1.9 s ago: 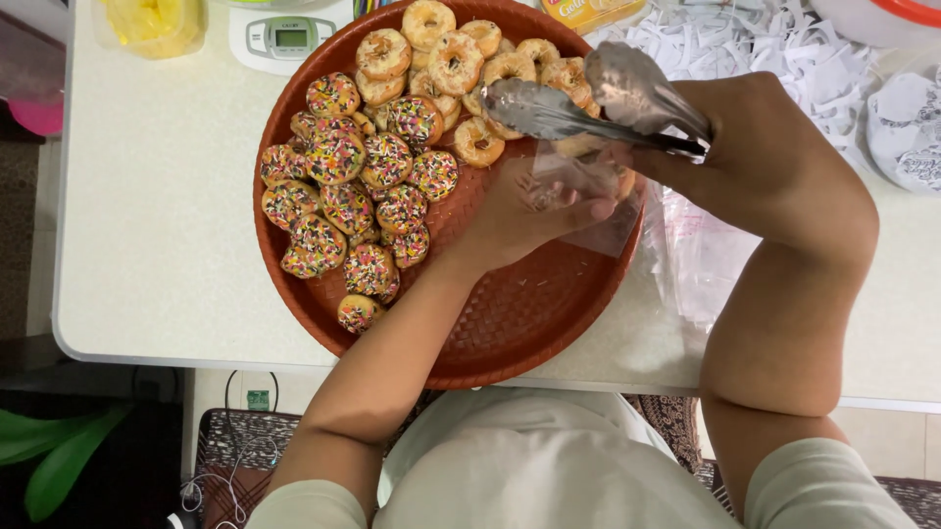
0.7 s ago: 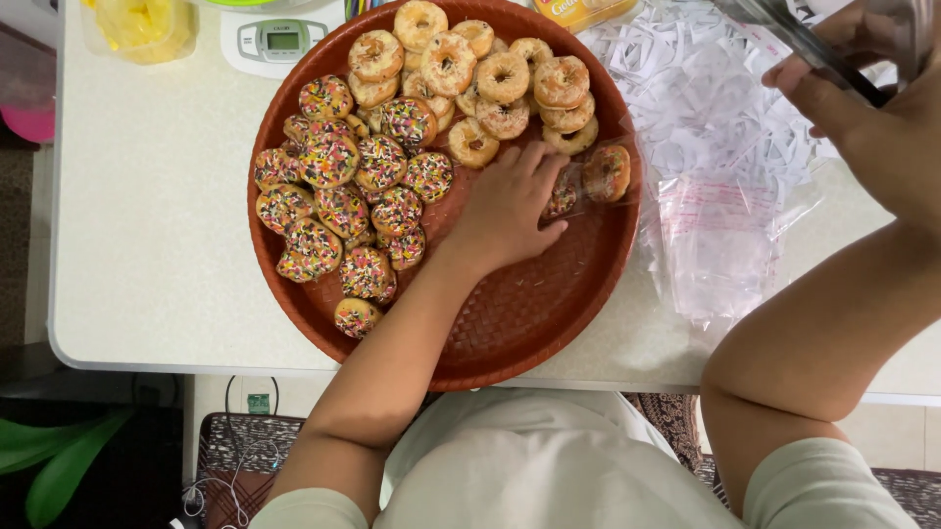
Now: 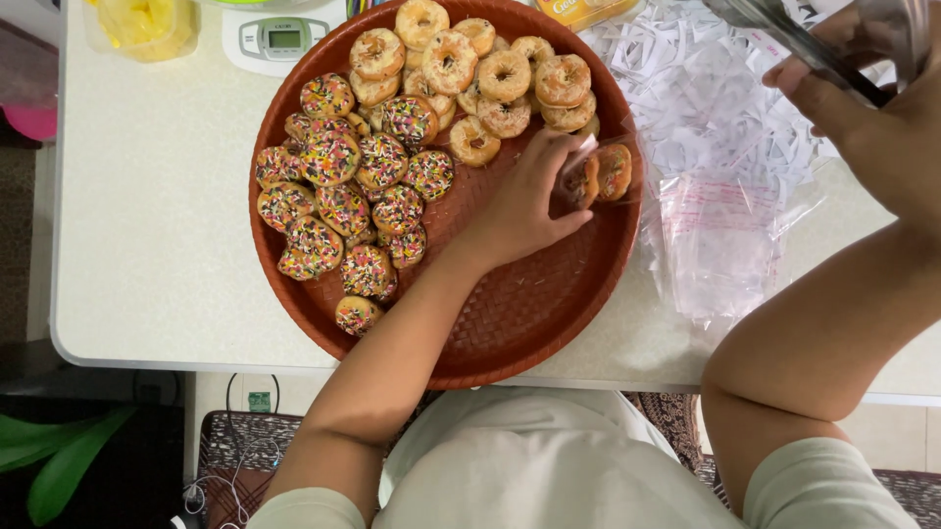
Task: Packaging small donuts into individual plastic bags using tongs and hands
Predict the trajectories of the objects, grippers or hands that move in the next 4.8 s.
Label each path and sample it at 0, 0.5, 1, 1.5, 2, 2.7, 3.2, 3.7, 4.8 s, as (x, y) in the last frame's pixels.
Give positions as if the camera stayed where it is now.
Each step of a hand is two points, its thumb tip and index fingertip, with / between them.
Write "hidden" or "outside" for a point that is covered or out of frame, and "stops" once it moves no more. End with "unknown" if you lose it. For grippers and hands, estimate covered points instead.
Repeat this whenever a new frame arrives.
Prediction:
metal tongs: (831, 44) (816, 27) (623, 148) (628, 68) (683, 67) (636, 133) (621, 188) (631, 166) (628, 167)
clear plastic bag: hidden hidden (608, 187) (579, 174) (578, 143) (573, 154) (576, 202) (591, 183) (585, 166)
left hand: (586, 216)/(592, 151) (593, 216)/(581, 139) (564, 211)/(578, 134) (571, 163)/(577, 179) (563, 154)/(532, 172) (567, 170)/(554, 153) (569, 174)/(577, 173) (574, 187)/(569, 182) (588, 185)/(567, 160)
right hand: (775, 61)/(791, 73) (763, 68)/(778, 67) (638, 177)/(668, 161) (628, 123)/(691, 129) (706, 95)/(715, 62) (650, 137)/(660, 104) (639, 202)/(614, 172) (665, 168)/(644, 148) (646, 176)/(631, 162)

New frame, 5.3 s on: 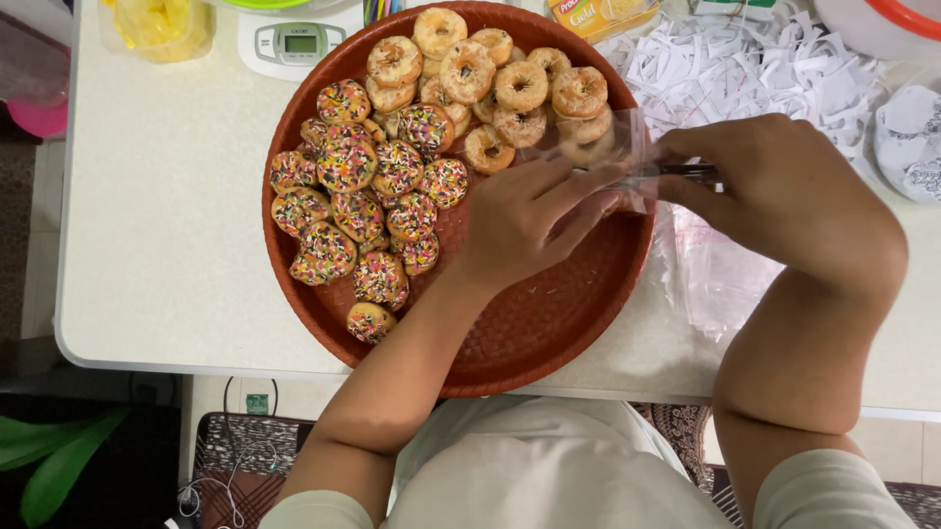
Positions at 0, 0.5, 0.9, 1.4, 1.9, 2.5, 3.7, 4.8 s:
metal tongs: (647, 172) (636, 172) (643, 162) (645, 141) (586, 143) (521, 149) (545, 125) (717, 124)
clear plastic bag: (603, 165) (585, 152) (585, 169) (566, 152) (464, 88) (364, 85) (421, 87) (499, 107)
chocolate sprinkle donut: (425, 129) (425, 129) (425, 129) (425, 129) (425, 129) (425, 129) (467, 132) (601, 117)
left hand: (608, 192)/(621, 168) (604, 191)/(611, 151) (592, 184)/(576, 150) (548, 156)/(550, 149) (441, 106)/(438, 97) (344, 120)/(337, 109) (385, 112)/(381, 101) (476, 105)/(479, 89)
right hand: (651, 183)/(643, 170) (632, 180)/(628, 159) (657, 170)/(647, 150) (676, 152)/(663, 120) (593, 179)/(590, 113) (523, 177)/(525, 117) (560, 147)/(560, 103) (739, 159)/(749, 83)

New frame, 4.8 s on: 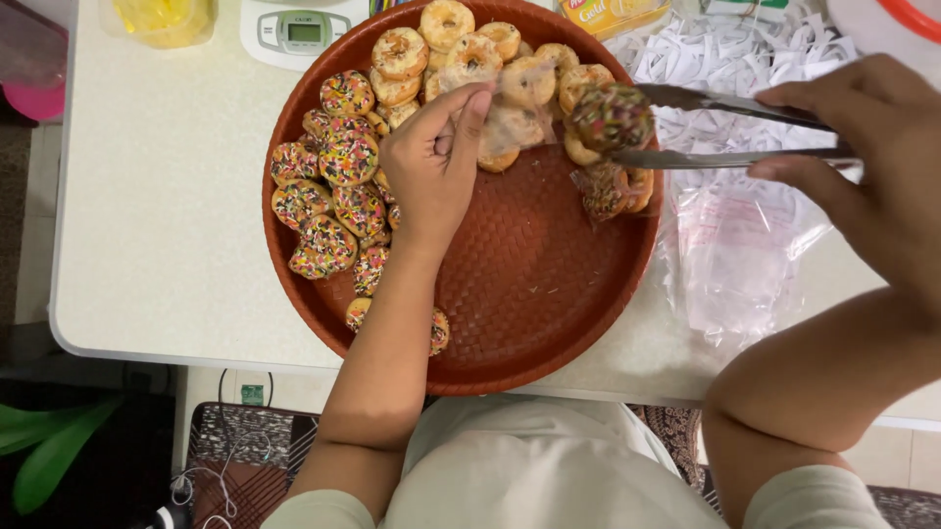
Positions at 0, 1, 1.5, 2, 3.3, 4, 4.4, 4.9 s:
metal tongs: (728, 129) (716, 141) (710, 152) (708, 161) (698, 166) (708, 51) (653, 58) (655, 76)
clear plastic bag: (507, 106) (545, 138) (560, 147) (578, 158) (557, 190) (568, 158) (574, 168) (585, 175)
chocolate sprinkle donut: (612, 119) (598, 138) (591, 152) (593, 166) (561, 184) (568, 146) (575, 152) (582, 172)
left hand: (484, 103)/(487, 86) (532, 129)/(539, 116) (556, 150)/(564, 122) (569, 157)/(571, 128) (584, 181)/(514, 194) (568, 144)/(542, 164) (576, 141)/(580, 128) (582, 150)/(582, 151)
right hand: (749, 166)/(762, 89) (741, 174)/(747, 95) (721, 184)/(721, 110) (718, 189)/(717, 118) (706, 196)/(695, 122) (668, 95)/(681, 64) (611, 129)/(633, 124) (623, 132)/(629, 133)

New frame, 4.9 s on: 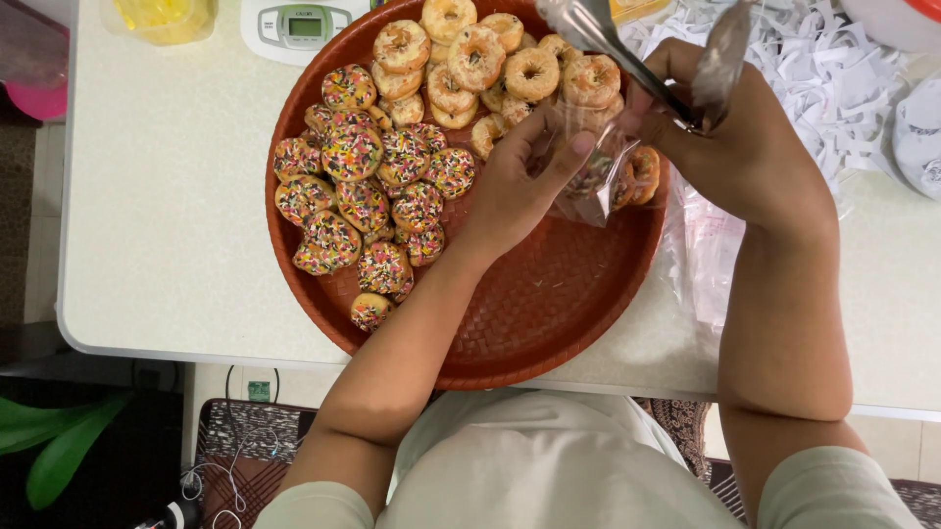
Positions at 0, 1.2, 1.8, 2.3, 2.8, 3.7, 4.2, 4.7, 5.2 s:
metal tongs: (662, 62) (684, 74) (604, 115) (793, 46) (748, 140) (738, 52) (656, 81) (759, 38) (745, 150)
clear plastic bag: (591, 165) (593, 183) (593, 184) (599, 184) (592, 189) stops
chocolate sprinkle donut: (588, 162) (591, 188) stops
clear plastic bag: hidden hidden hidden hidden hidden (642, 122) (621, 189) (603, 179) (606, 165)
left hand: (587, 139)/(587, 141) (590, 153)/(602, 165) (581, 205)/(578, 165) (567, 201)/(576, 171) (529, 162)/(545, 160) (584, 173)/(583, 132) (611, 198)/(616, 201) (589, 165)/(596, 187) (582, 164)/(584, 145)
right hand: (630, 120)/(635, 122) (686, 135)/(734, 124) (648, 164)/(658, 145) (767, 143)/(800, 120) (776, 194)/(759, 156) (674, 134)/(729, 117) (610, 175)/(649, 160) (801, 92)/(780, 108) (746, 164)/(751, 119)

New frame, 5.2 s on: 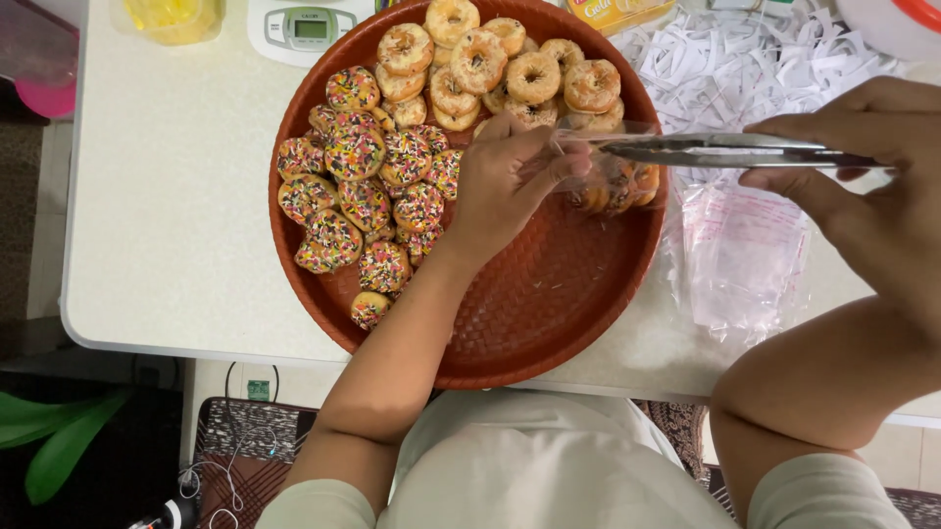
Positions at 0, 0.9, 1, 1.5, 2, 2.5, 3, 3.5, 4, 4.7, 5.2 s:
metal tongs: (743, 151) (673, 171) (670, 175) (670, 163) (656, 174) (637, 202) (622, 205) (627, 193) (640, 183) (644, 144) (631, 132)
clear plastic bag: (606, 165) (614, 168) (615, 169) (601, 171) (607, 186) (595, 219) (586, 204) (584, 185) (595, 194) (607, 144) (598, 132)
left hand: (582, 163)/(585, 145) (606, 182)/(621, 145) (604, 176)/(622, 144) (601, 185)/(622, 151) (627, 212)/(645, 155) (614, 207)/(625, 190) (609, 188)/(598, 185) (614, 195)/(574, 165) (618, 217)/(596, 179) (594, 174)/(612, 142) (596, 170)/(608, 129)
right hand: (744, 164)/(749, 121) (673, 178)/(680, 146) (674, 186)/(678, 152) (660, 179)/(710, 149) (653, 188)/(688, 164) (638, 216)/(656, 177) (618, 226)/(641, 174) (607, 215)/(620, 142) (638, 197)/(640, 152) (675, 169)/(679, 140) (664, 162)/(677, 135)

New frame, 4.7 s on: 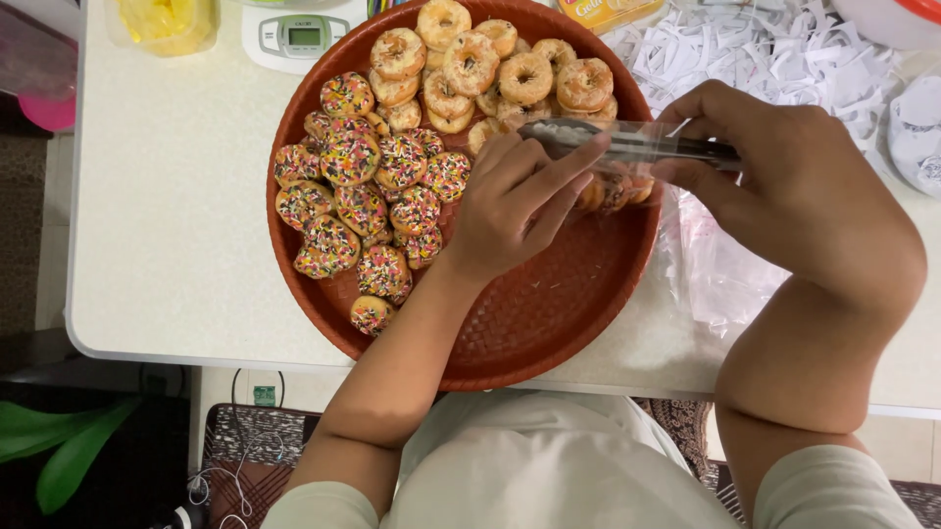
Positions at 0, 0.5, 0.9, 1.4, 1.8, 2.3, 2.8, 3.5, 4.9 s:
metal tongs: (632, 143) (619, 131) (619, 142) (623, 159) (644, 155) (719, 95) (447, 139) (490, 111) (722, 123)
clear plastic bag: (595, 144) (586, 132) (574, 143) (579, 139) (585, 153) (503, 107) (225, 83) (356, 96) (545, 124)
rainbow sprinkle donut: (350, 159) (350, 159) (350, 159) (350, 159) (350, 159) (350, 159) (350, 159) (398, 129) (578, 118)
left hand: (584, 174)/(600, 141) (586, 169)/(595, 129) (574, 163)/(559, 128) (563, 170)/(552, 124) (576, 173)/(577, 142) (488, 130)/(487, 112) (187, 123)/(196, 100) (306, 112)/(297, 93) (527, 133)/(524, 104)
right hand: (664, 166)/(668, 137) (653, 160)/(665, 133) (642, 163)/(652, 139) (631, 182)/(644, 161) (665, 176)/(665, 149) (722, 127)/(746, 87) (462, 169)/(460, 114) (531, 131)/(519, 83) (729, 162)/(760, 88)

